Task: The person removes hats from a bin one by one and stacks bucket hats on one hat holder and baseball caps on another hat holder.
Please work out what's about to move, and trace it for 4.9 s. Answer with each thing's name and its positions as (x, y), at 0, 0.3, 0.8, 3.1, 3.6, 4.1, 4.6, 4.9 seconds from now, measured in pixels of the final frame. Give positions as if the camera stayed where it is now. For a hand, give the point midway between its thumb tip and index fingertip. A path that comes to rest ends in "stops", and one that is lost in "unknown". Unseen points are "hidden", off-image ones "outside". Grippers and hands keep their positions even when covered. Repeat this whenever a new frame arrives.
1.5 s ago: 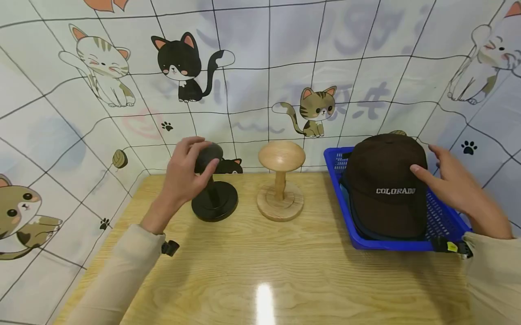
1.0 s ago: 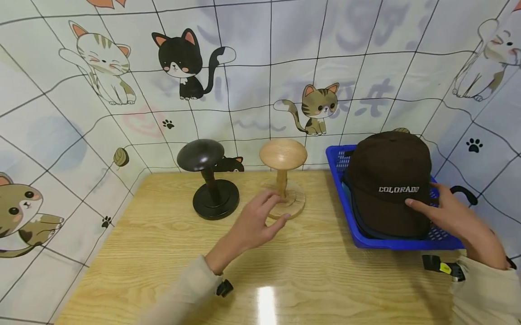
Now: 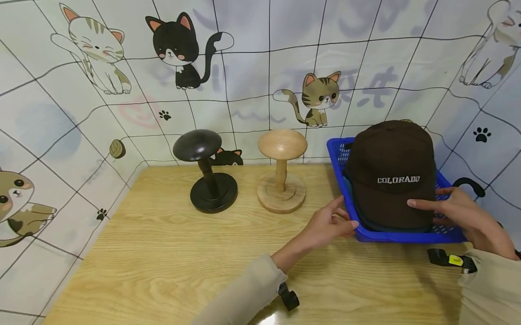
brown Colorado baseball cap: (391, 174) (390, 173) (390, 168) (410, 128) (363, 121) (313, 127) (295, 135) (292, 141)
left hand: (354, 210) (353, 209) (354, 209) (347, 208) (306, 182) (271, 161) (264, 158) (262, 159)
right hand: (431, 195) (430, 191) (433, 179) (438, 158) (392, 148) (348, 150) (331, 156) (329, 156)

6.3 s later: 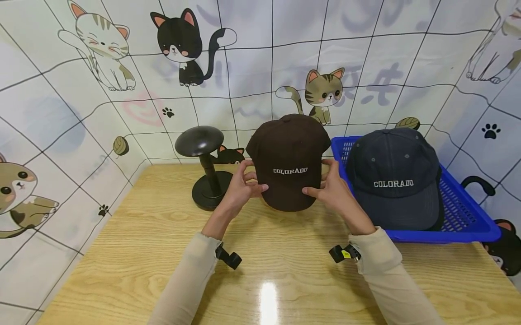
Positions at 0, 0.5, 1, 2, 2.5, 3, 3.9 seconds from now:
brown Colorado baseball cap: (288, 161) (287, 167) (286, 171) (284, 174) (284, 174) (284, 173) (283, 169)
left hand: (267, 175) (268, 181) (267, 186) (267, 190) (267, 191) (261, 195) (318, 225)
right hand: (317, 174) (314, 181) (312, 187) (308, 193) (310, 191) (314, 185) (400, 147)

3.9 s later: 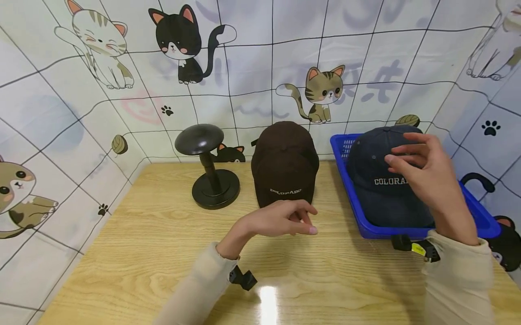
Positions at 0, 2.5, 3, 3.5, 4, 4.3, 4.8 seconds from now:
navy Colorado baseball cap: (387, 177) hidden hidden (375, 124) (344, 121) (317, 127) (292, 139)
left hand: (319, 223) (361, 198) (353, 181) (339, 159) (308, 155) (284, 159) (264, 165)

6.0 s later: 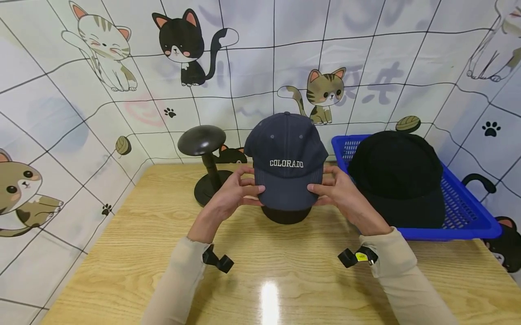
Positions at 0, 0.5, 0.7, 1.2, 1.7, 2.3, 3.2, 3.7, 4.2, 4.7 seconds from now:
navy Colorado baseball cap: (287, 160) (287, 167) (286, 169) stops
left hand: (264, 179) (265, 186) (265, 188) (266, 193) (267, 195) (268, 196) (267, 197) (265, 196) (264, 186) (300, 197)
right hand: (317, 177) (314, 182) (312, 185) (311, 189) (312, 192) (312, 193) (312, 194) (313, 190) (321, 176) (369, 154)

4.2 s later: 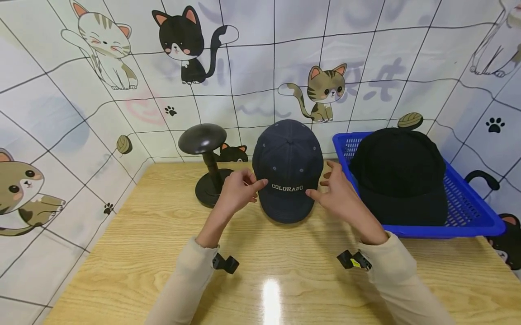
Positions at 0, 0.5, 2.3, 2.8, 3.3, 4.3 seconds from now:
plain black baseball cap: (399, 176) (399, 176) hidden hidden (402, 163) (427, 120)
left hand: (264, 185) (300, 195) (369, 204) stops
right hand: (322, 174) (370, 152) unknown

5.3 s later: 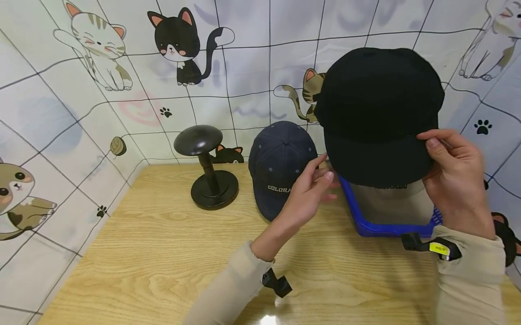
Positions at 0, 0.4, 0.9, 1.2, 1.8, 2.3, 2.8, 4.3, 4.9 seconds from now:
plain black baseball cap: (379, 116) (356, 116) (311, 131) (295, 134) (289, 133) (287, 142) (287, 150) (285, 167) (284, 168)
left hand: (334, 164) (317, 162) (280, 167) (264, 166) (258, 162) (257, 165) (258, 172) (262, 189) (262, 193)
right hand: (428, 137) (403, 139) (356, 151) (328, 163) (321, 163) (319, 166) (315, 177) (311, 197) (310, 200)

